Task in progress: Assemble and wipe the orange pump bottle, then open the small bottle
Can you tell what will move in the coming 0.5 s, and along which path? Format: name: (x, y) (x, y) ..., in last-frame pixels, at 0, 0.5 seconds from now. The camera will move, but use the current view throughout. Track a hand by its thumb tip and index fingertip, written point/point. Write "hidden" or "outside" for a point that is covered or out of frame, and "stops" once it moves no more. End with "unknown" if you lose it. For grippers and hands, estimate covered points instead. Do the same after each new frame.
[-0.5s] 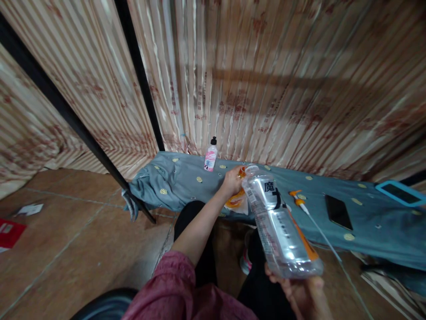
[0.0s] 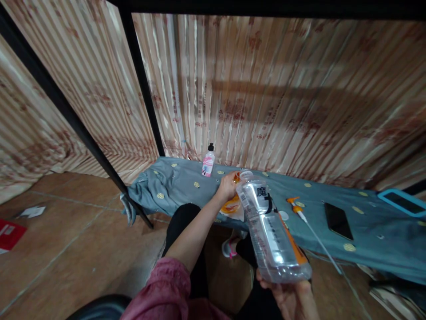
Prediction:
right hand: (301, 272)/(277, 256) (305, 270)/(279, 246)

